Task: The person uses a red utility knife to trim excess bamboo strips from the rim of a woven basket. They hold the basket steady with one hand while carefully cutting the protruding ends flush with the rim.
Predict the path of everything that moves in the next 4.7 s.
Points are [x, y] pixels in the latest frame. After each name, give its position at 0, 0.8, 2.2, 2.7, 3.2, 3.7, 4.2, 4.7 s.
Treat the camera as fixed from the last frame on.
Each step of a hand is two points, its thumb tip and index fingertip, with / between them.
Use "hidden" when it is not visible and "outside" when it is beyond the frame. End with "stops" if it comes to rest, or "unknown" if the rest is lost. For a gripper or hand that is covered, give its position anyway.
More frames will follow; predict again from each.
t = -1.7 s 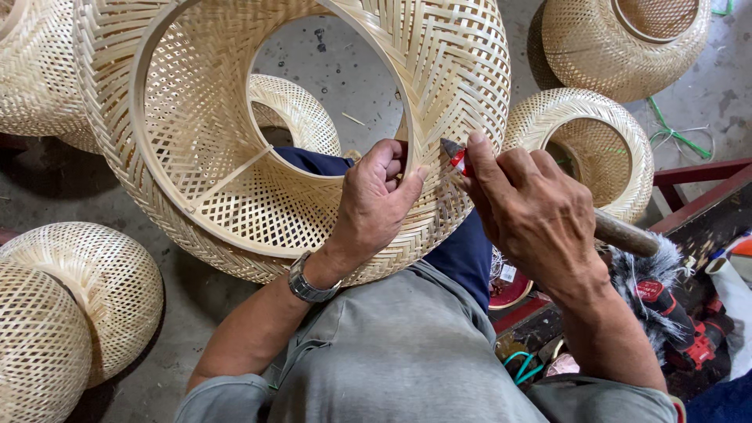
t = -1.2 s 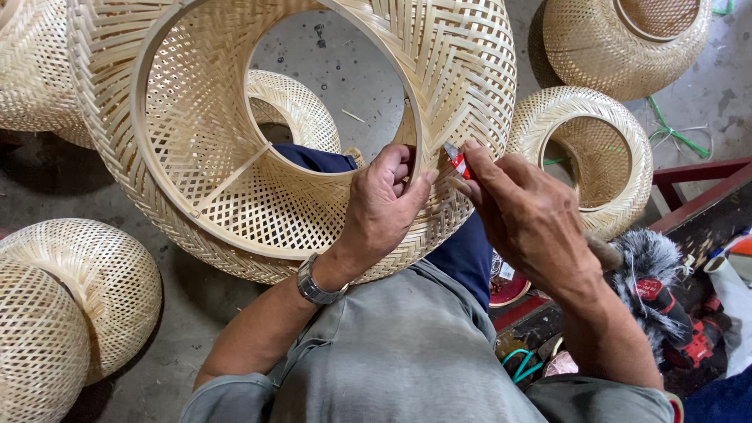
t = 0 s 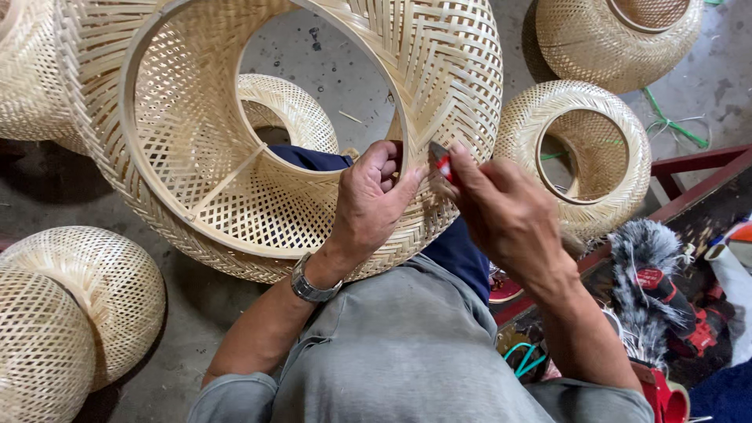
large woven bamboo basket: [282, 112] [274, 107] [203, 84] [200, 86] [220, 78] [242, 76] [237, 89] [238, 89]
red knife with long handle: [447, 168] [497, 115] [461, 169] [459, 173] [462, 190] [455, 172] [446, 149] [440, 138]
left hand: [421, 166]/[417, 152] [407, 175]/[407, 171] [332, 91]/[313, 91] [380, 114]/[342, 60] [377, 113]/[352, 53] [395, 122]/[374, 66] [403, 134]/[397, 98] [406, 137]/[402, 106]
right hand: [453, 191]/[457, 146] [435, 146]/[512, 58] [422, 167]/[443, 119] [420, 173]/[440, 126] [425, 190]/[443, 145] [498, 175]/[492, 141] [443, 167]/[464, 127] [438, 161]/[456, 115]

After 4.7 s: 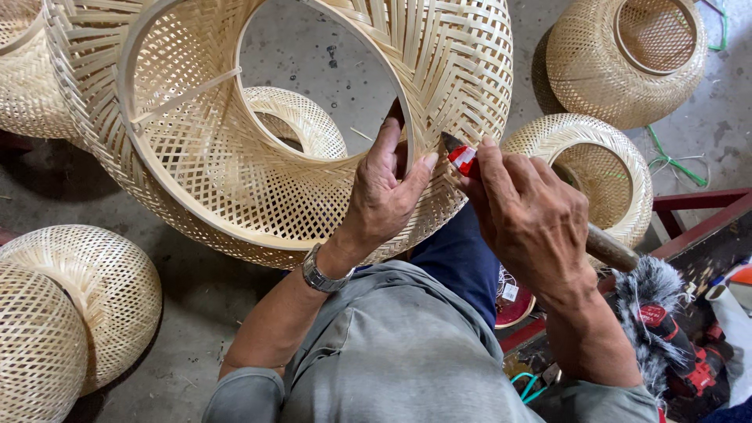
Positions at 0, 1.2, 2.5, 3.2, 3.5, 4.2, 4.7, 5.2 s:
large woven bamboo basket: [278, 100] [274, 103] [254, 100] [257, 98] [254, 106] [275, 97] [279, 94] [289, 97]
red knife with long handle: [465, 160] [456, 162] [453, 139] [445, 148] [443, 150] [463, 148] [456, 152] [465, 167]
left hand: [432, 156]/[430, 128] [431, 157]/[431, 136] [431, 145]/[430, 122] [431, 151]/[428, 123] [428, 151]/[425, 130] [422, 145]/[420, 100] [419, 144]/[411, 89] [418, 147]/[412, 89]
right hand: [461, 181]/[483, 140] [455, 190]/[469, 146] [456, 160]/[472, 153] [452, 180]/[441, 143] [449, 176]/[441, 146] [453, 175]/[431, 134] [454, 177]/[430, 135] [456, 197]/[434, 149]

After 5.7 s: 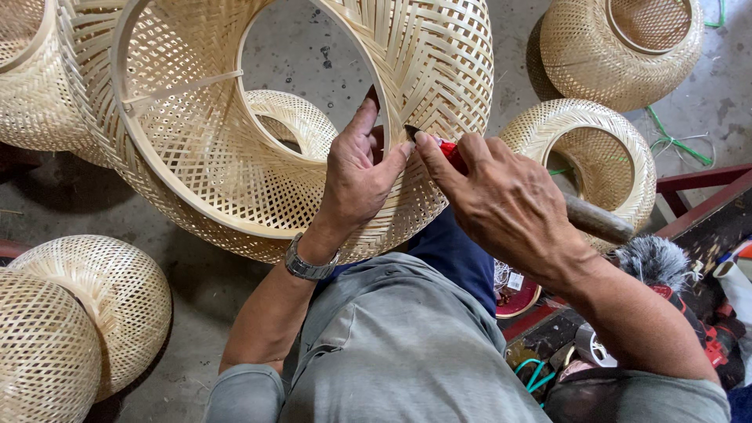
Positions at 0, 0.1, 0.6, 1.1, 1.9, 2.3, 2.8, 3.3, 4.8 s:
large woven bamboo basket: [276, 96] [278, 96] [312, 109] [330, 114] stops
red knife with long handle: [449, 150] [449, 152] [462, 165] [474, 181] [476, 193] [462, 194] [459, 192] [454, 193] [475, 191]
left hand: [410, 143]/[400, 89] [410, 144]/[403, 92] [421, 157]/[412, 87] [433, 174]/[434, 107] [434, 183]/[443, 128] [437, 183]/[445, 130] [437, 184]/[443, 131] [442, 179]/[446, 130] [441, 183]/[444, 143]
right hand: [458, 178]/[425, 134] [458, 180]/[425, 134] [454, 191]/[461, 133] [454, 197]/[447, 150] [477, 212]/[488, 166] [467, 216]/[474, 176] [465, 221]/[472, 177] [453, 219]/[468, 179] [471, 210]/[484, 173]

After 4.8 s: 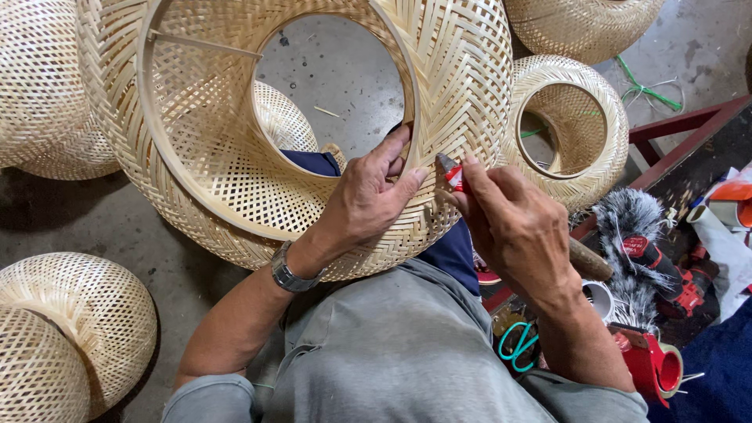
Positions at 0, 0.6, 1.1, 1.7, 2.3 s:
red knife with long handle: [457, 177] [457, 166] [451, 169] [449, 158] [446, 157]
left hand: [422, 171]/[422, 127] [421, 167]/[421, 138] [421, 166]/[423, 146] [424, 167]/[419, 152] [424, 166]/[419, 153]
right hand: [455, 197]/[465, 157] [459, 191]/[464, 145] [449, 189]/[456, 151] [458, 185]/[448, 150] [459, 188]/[451, 157]

